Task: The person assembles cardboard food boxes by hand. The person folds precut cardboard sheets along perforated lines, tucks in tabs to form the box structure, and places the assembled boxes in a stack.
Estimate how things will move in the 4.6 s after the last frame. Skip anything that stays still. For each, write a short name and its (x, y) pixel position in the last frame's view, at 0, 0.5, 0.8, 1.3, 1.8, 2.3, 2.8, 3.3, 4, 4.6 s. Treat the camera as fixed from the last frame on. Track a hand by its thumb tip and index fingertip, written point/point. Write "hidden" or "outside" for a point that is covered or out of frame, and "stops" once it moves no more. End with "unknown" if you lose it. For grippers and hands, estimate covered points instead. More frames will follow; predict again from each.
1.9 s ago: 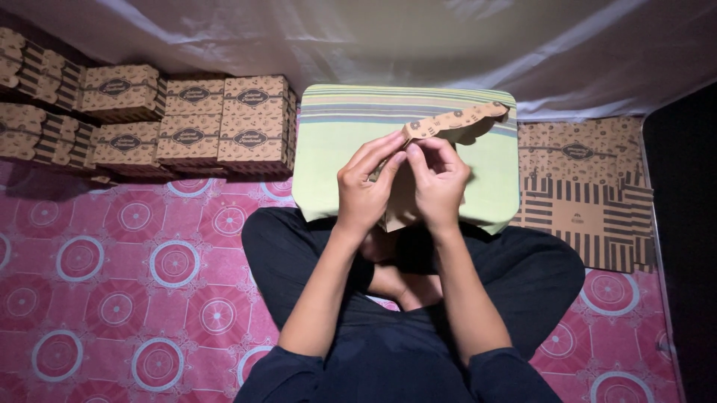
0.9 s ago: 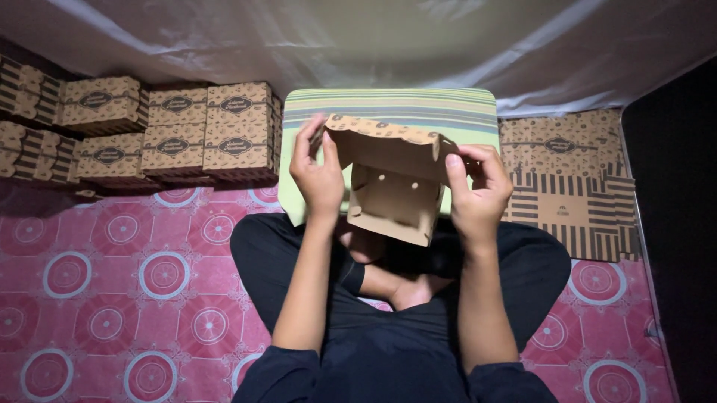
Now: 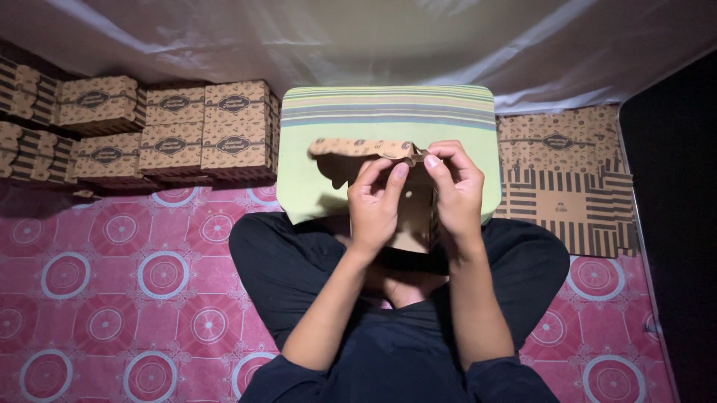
right hand: (430, 155)/(426, 157) (429, 152)/(426, 153) (431, 149)/(428, 150) (427, 149)/(424, 149) (427, 150)/(423, 154) (428, 150)/(423, 153) (427, 151)/(429, 152) (422, 154)/(425, 154) (423, 164)/(424, 159) (412, 166)/(421, 151)

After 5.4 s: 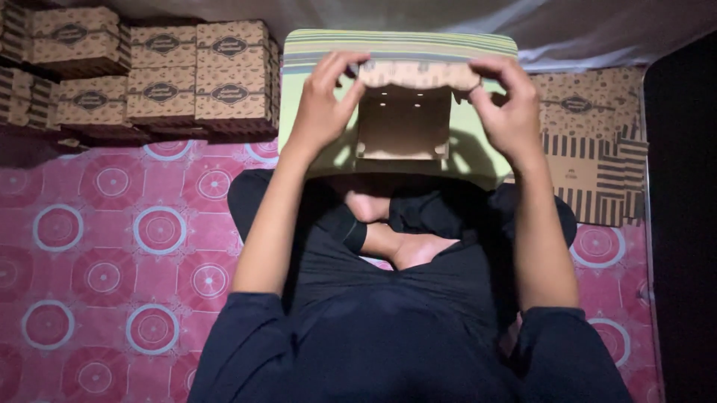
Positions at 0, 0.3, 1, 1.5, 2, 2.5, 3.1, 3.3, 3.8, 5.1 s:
printed brown cardboard food box: (410, 110) (408, 126) (402, 126) (397, 127) (269, 75) (156, 41) (149, 41) stops
left hand: (360, 80)/(369, 58) (364, 157)/(373, 136) (355, 154)/(366, 137) (364, 145)/(345, 119) (234, 84)/(212, 90) (119, 45)/(136, 61) (216, 48)/(198, 33) (336, 79)/(328, 50) (368, 90)/(361, 60) (355, 102)/(346, 76)
right hand: (478, 88)/(471, 63) (453, 159)/(445, 145) (439, 165)/(434, 155) (432, 161)/(437, 148) (385, 125)/(397, 115) (486, 141)/(486, 139) (473, 122)/(480, 116) (471, 95)/(494, 70) (555, 113)/(568, 105) (529, 88)/(552, 85)

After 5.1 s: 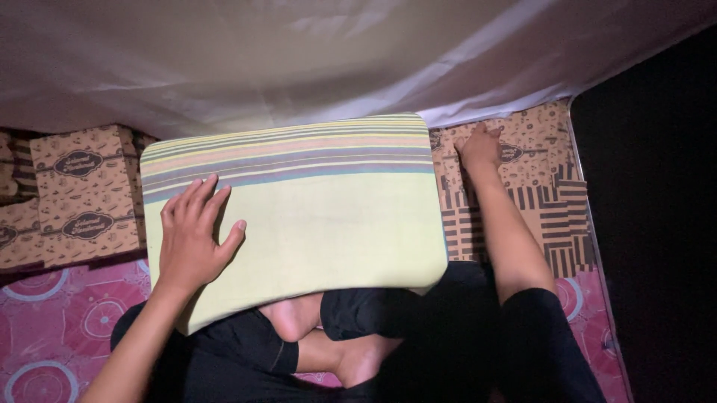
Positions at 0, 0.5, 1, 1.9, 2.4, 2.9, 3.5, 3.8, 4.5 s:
flat precut cardboard box sheet: (510, 188) (510, 188) (514, 187) (449, 93) (310, 178) (328, 187) (329, 182) (320, 196) (276, 200)
left hand: (245, 224)/(229, 191) (245, 224)/(229, 191) (244, 222)/(229, 191) (193, 329)/(163, 220) (184, 254)/(170, 228) (284, 262)/(258, 225) (286, 202)/(237, 167) (211, 229)/(205, 188) (224, 246)/(195, 207)
right hand: (458, 138)/(481, 131) (466, 140)/(481, 121) (518, 147)/(529, 129) outside (406, 209)/(428, 193) (401, 233)/(429, 203) (408, 242)/(427, 204) (423, 246)/(429, 213) (372, 212)/(369, 183)

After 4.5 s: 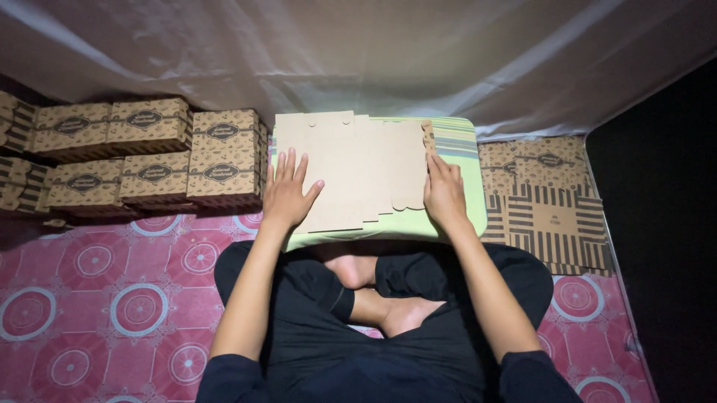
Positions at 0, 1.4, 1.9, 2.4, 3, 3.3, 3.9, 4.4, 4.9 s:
flat precut cardboard box sheet: (353, 170) (388, 175) (364, 177) (358, 178) (362, 177) (391, 178) (408, 179) (398, 176) (411, 178)
left hand: (324, 181)/(306, 157) (348, 197)/(334, 170) (331, 190)/(327, 170) (331, 189)/(324, 169) (327, 191)/(300, 164) (333, 198)/(301, 158) (368, 201)/(343, 174) (321, 178)/(317, 157) (398, 188)/(382, 155)
right hand: (428, 178)/(428, 157) (471, 178)/(472, 163) (376, 214)/(398, 189) (376, 162)/(402, 141) (379, 210)/(395, 186) (444, 209)/(478, 199) (440, 207)/(480, 196) (447, 209)/(485, 195) (465, 214)/(485, 193)

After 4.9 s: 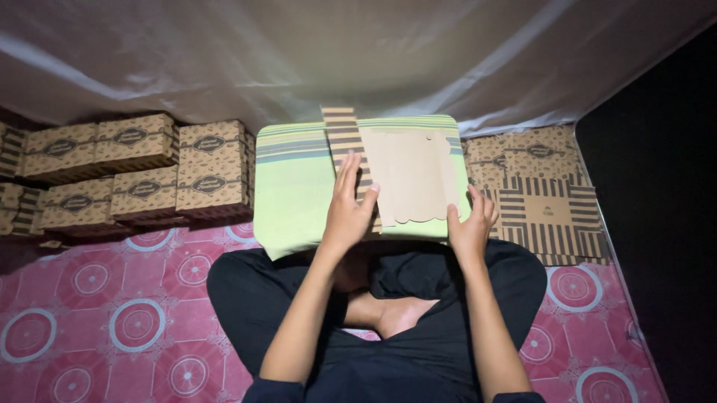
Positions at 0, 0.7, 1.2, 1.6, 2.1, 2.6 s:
left hand: (375, 187)/(359, 156) (408, 199)/(398, 167) (390, 169)/(379, 147) (381, 143)/(367, 125) (401, 236)/(371, 202) (391, 241)/(367, 200)
right hand: (452, 208)/(470, 186) (431, 192)/(453, 161) (397, 200)/(403, 176) (399, 197)/(404, 173) (405, 189)/(435, 164) (411, 165)/(452, 157)

